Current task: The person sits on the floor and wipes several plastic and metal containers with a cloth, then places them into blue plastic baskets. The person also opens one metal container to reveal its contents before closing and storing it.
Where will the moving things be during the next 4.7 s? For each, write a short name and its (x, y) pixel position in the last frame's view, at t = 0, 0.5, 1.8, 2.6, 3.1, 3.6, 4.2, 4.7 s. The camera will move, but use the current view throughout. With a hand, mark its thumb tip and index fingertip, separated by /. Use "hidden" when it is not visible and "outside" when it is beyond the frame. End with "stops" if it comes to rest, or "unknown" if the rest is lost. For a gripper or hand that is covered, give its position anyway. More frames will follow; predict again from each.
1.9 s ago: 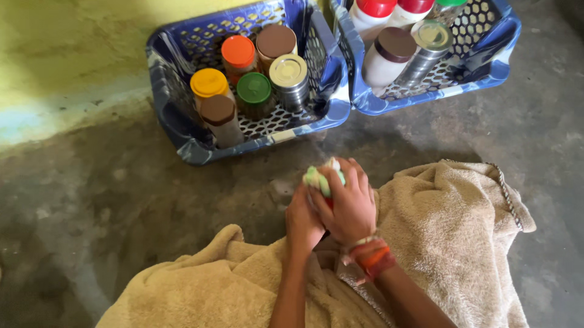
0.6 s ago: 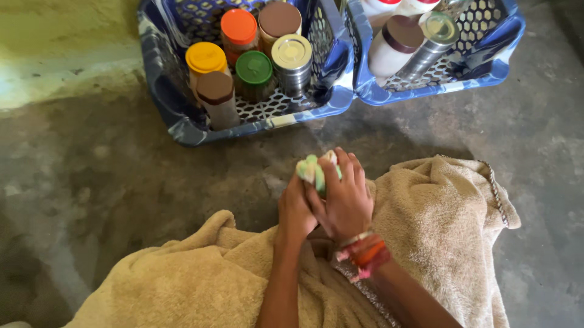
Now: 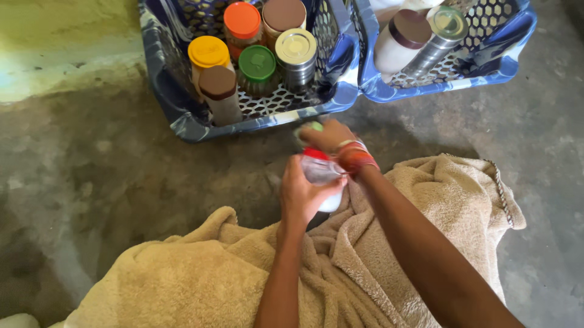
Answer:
clear plastic jar with red lid: (323, 179) (338, 196) (326, 196) (348, 175) (334, 188) (326, 180) stops
green and white cloth: (308, 132) (356, 158) (327, 169) (322, 143) (333, 158) (323, 128) (348, 164) (331, 137)
left hand: (346, 183)/(311, 160) (348, 221)/(332, 166) (314, 167)/(332, 168) (364, 202)/(331, 157) (344, 204)/(325, 172) (345, 193)/(322, 155) (349, 189)/(327, 153) (354, 188)/(326, 151)
right hand: (304, 135)/(315, 142) (343, 159)/(354, 158) (328, 181)/(337, 156) (313, 140)/(330, 137) (328, 173)/(334, 147) (316, 144)/(334, 127) (325, 182)/(340, 159) (319, 140)/(336, 134)

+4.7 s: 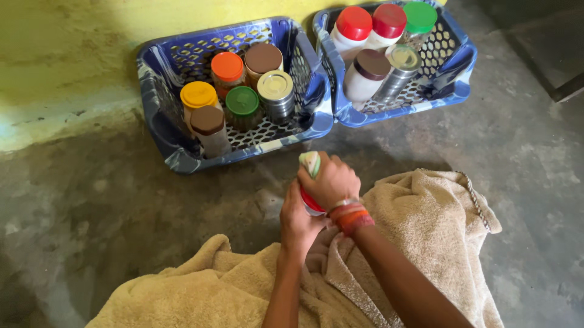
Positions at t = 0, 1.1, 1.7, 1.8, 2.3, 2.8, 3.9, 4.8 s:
clear plastic jar with red lid: (311, 201) (306, 198) (305, 201) (310, 203) (308, 201) (315, 194) (290, 208) (217, 57)
green and white cloth: (310, 163) (298, 157) (303, 176) (314, 181) (298, 151) (343, 182) (323, 197) (323, 197)
left hand: (335, 209)/(307, 176) (328, 199)/(303, 175) (327, 205)/(301, 179) (324, 206)/(302, 179) (334, 216)/(306, 179) (336, 209)/(302, 172) (310, 217)/(272, 183) (173, 121)/(140, 98)
right hand: (299, 167)/(315, 160) (296, 171)/(306, 143) (312, 187)/(308, 157) (322, 202)/(314, 171) (299, 163)/(312, 157) (336, 183)/(339, 170) (293, 231)/(296, 183) (213, 77)/(243, 20)

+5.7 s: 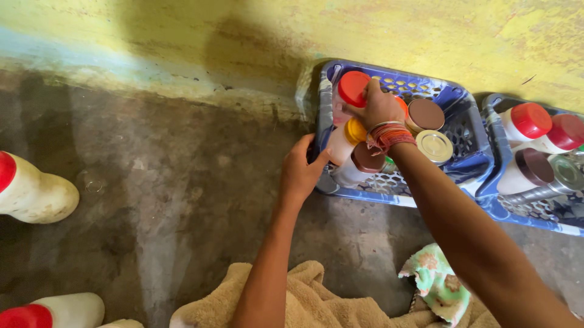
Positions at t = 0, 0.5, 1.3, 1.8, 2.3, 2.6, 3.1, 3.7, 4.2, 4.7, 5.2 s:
clear jar with brown hexagonal lid: (360, 164) (360, 164) (365, 165) (370, 248) (379, 246) stops
plastic jar with yellow lid: (347, 138) (347, 138) (347, 138) (347, 138) (347, 138) (347, 138) (353, 167) (308, 244) (300, 236) stops
white jar with dark brown lid: (525, 172) (525, 172) (525, 172) (525, 172) (525, 172) (525, 172) (525, 172) (525, 172) (525, 172) (528, 166) outside
left hand: (331, 150)/(319, 136) (333, 153)/(319, 139) (331, 147)/(317, 143) (337, 154)/(313, 137) (331, 153)/(308, 145) (332, 152)/(308, 145) (314, 139)/(308, 143) (312, 168)/(295, 155) (354, 162)/(322, 127) (359, 167)/(335, 134) (360, 164)/(338, 136)
right hand: (342, 108)/(368, 94) (335, 112)/(357, 106) (367, 150)/(375, 131) (360, 239)/(373, 211) (394, 154)/(413, 124) (388, 141)/(399, 113) (348, 180)/(370, 137) (319, 256)/(324, 218) (559, 164)/(582, 153) (550, 162)/(567, 147) (554, 166)/outside

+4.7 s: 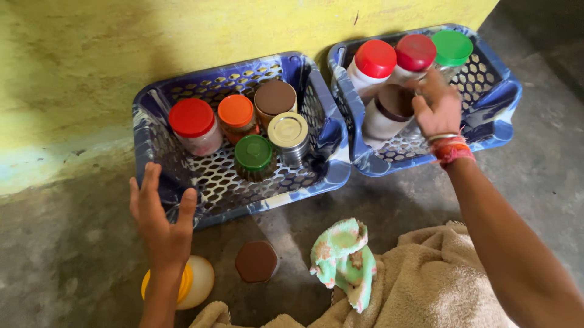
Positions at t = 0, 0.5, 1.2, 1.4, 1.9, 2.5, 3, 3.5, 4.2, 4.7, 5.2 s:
clear jar with brown hexagonal lid: (257, 261) (257, 261) (257, 261) (257, 261) (257, 261) (254, 244) (265, 251) stops
white jar with dark brown lid: (388, 112) (398, 103) (207, 148) (213, 148) stops
tall steel canister: (423, 106) (423, 106) (423, 106) (423, 106) (423, 106) (423, 106) (417, 102) (432, 97) (304, 149) (304, 145) (306, 139)
left hand: (193, 191)/(157, 166) (195, 186)/(164, 166) (186, 187)/(163, 166) (190, 189)/(171, 169) (194, 191)/(176, 173) (199, 192)/(186, 175) (199, 196)/(187, 178) (203, 192)/(197, 178) (192, 195)/(186, 183) stops
right hand: (406, 100)/(415, 80) (381, 114)/(417, 82) (193, 166)/(198, 126) (216, 173)/(211, 125) (258, 167)/(248, 127) (240, 272)/(240, 222) (399, 123)/(421, 88) (423, 104)/(465, 80) (284, 168)/(300, 115) (276, 159)/(292, 117) (274, 154)/(297, 117)

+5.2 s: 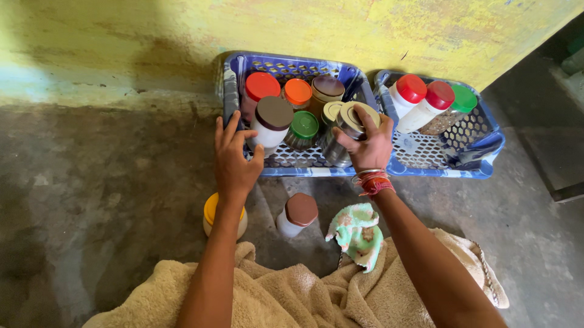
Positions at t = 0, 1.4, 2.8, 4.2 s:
tall steel canister: (349, 133) (325, 135) (325, 133) (330, 131)
left hand: (257, 147)/(253, 138) (261, 148)/(255, 138) (265, 145)/(253, 126) (265, 151)/(258, 121)
right hand: (333, 132)/(359, 109) (312, 148)/(328, 118) (313, 145)/(330, 114) (293, 127)/(314, 98)

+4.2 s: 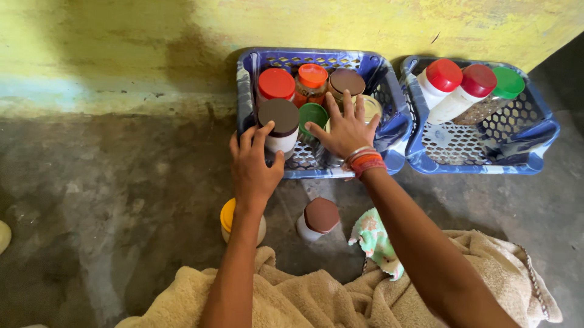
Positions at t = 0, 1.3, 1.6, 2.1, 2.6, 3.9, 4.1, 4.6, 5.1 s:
tall steel canister: (348, 128) (350, 197) (357, 196) (357, 196) (357, 196) (348, 86) stops
wide yellowish jar with round brown lid: (345, 87) (345, 87) (341, 90) (363, 65) (338, 243) (329, 241) stops
right hand: (308, 125)/(331, 92) (347, 189)/(361, 157) (334, 98)/(353, 67) (351, 84)/(385, 47) (324, 269)/(337, 214) (332, 92)/(351, 65) (337, 100)/(357, 69) (342, 144)/(360, 100) (317, 147)/(311, 109)

